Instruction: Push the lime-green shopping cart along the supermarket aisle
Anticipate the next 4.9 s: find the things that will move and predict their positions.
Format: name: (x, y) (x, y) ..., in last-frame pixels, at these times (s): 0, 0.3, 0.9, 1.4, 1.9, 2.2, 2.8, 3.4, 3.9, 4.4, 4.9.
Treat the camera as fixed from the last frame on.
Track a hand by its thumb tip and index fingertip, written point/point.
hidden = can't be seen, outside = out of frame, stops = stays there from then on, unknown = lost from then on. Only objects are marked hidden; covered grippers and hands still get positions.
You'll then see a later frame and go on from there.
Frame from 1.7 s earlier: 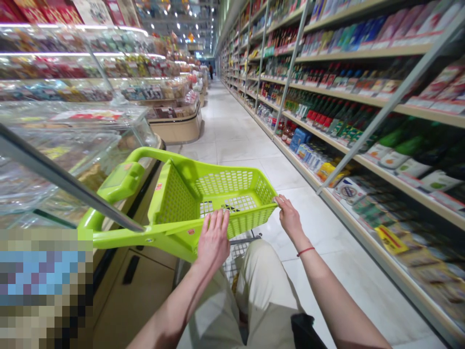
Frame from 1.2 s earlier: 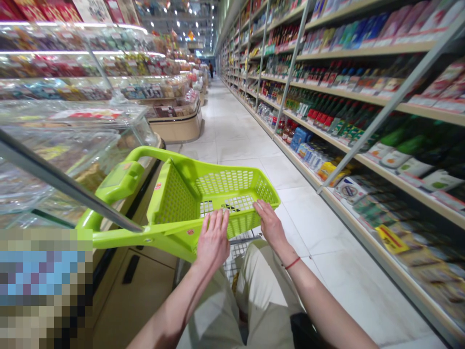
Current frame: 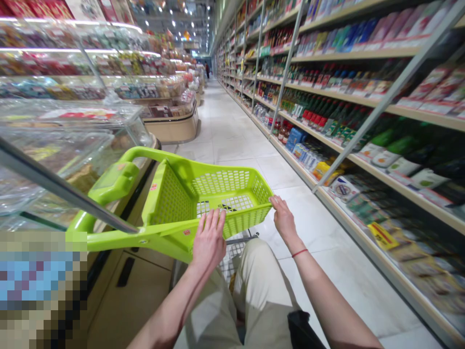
left hand: (221, 239)/(224, 212) (220, 237)/(224, 212) (219, 236)/(221, 212) (216, 236)/(220, 212) (216, 235)/(217, 210) (216, 235)/(217, 211) (211, 234)/(218, 212) (209, 234)/(213, 213) (208, 234)/(208, 211) stops
right hand: (278, 211)/(267, 199) (260, 218)/(249, 203) (275, 213)/(264, 199) (248, 220)/(235, 207) (248, 220)/(234, 207) (268, 215)/(256, 200) (275, 213)/(265, 199) (261, 219)/(247, 203) (240, 223)/(228, 208) (252, 219)/(238, 205) (227, 226)/(214, 212)

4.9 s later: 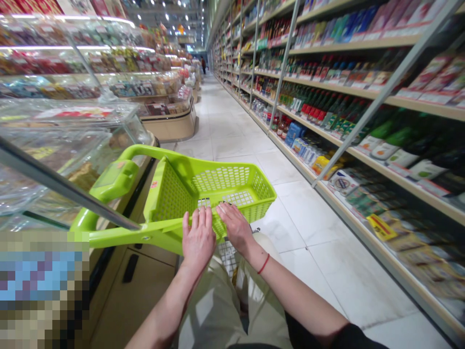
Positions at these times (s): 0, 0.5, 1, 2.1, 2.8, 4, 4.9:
right hand: (229, 220)/(216, 207) (241, 217)/(227, 203) (250, 215)/(235, 203) (268, 211)/(254, 196) (272, 208)/(261, 194) (271, 209)/(260, 194) (256, 214)/(243, 199)

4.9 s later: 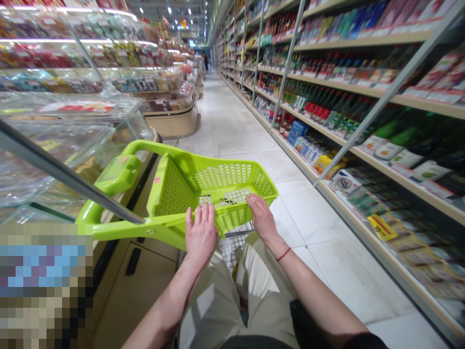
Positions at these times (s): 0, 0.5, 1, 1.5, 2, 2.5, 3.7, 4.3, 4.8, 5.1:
right hand: (258, 211)/(245, 196) (245, 214)/(230, 201) (229, 217)/(215, 205) (243, 214)/(228, 201) (260, 211)/(245, 197) (266, 209)/(252, 195) (273, 207)/(263, 191) (276, 204)/(265, 191) (259, 212)/(245, 197) (270, 207)/(257, 193)

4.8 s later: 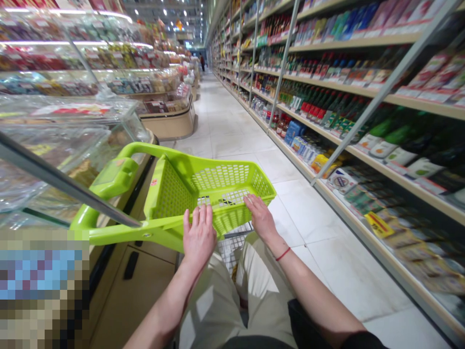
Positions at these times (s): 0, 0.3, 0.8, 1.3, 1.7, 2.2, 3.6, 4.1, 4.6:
right hand: (258, 212)/(243, 198) (268, 208)/(255, 194) (239, 216)/(223, 203) (237, 216)/(223, 203) (246, 214)/(231, 202) (264, 211)/(249, 197) (240, 216)/(225, 204) (240, 216)/(224, 204) (265, 209)/(251, 196)

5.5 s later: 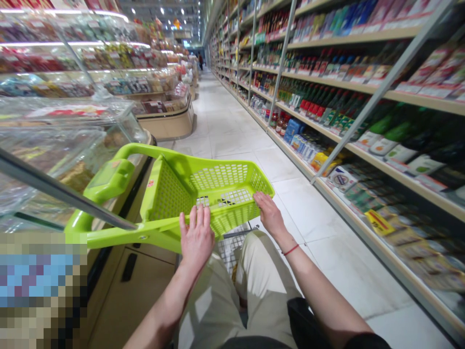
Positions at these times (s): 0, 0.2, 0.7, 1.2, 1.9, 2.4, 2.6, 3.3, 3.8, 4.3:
lime-green shopping cart: (191, 196) (191, 196) (193, 192) (207, 183) (217, 173) (218, 175) stops
left hand: (207, 229)/(208, 207) (205, 228)/(209, 208) (204, 221)/(209, 205) (204, 210)/(207, 189) (229, 222)/(236, 200) (213, 228)/(221, 213) (213, 232)/(219, 214) (209, 236)/(213, 217) stops
right hand: (266, 208)/(254, 195) (270, 205)/(258, 194) (278, 199)/(267, 194) (278, 206)/(268, 198) (247, 219)/(236, 210) (259, 209)/(246, 202) (251, 214)/(239, 203) (248, 221)/(237, 211) (245, 220)/(236, 218) (229, 219)/(224, 215)

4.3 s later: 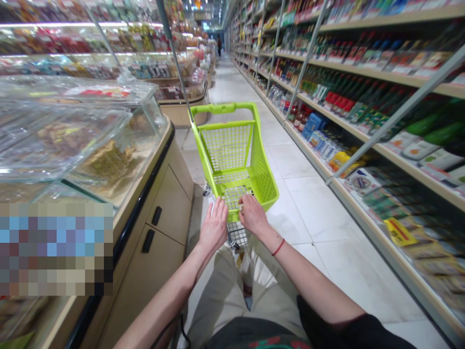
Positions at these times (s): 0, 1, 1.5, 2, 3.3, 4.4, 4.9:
right hand: (243, 208)/(238, 204) (236, 212)/(229, 203) (251, 214)/(242, 202) (240, 220)/(230, 208) (256, 220)/(244, 204) (242, 223)/(228, 211) (272, 219)/(260, 204)

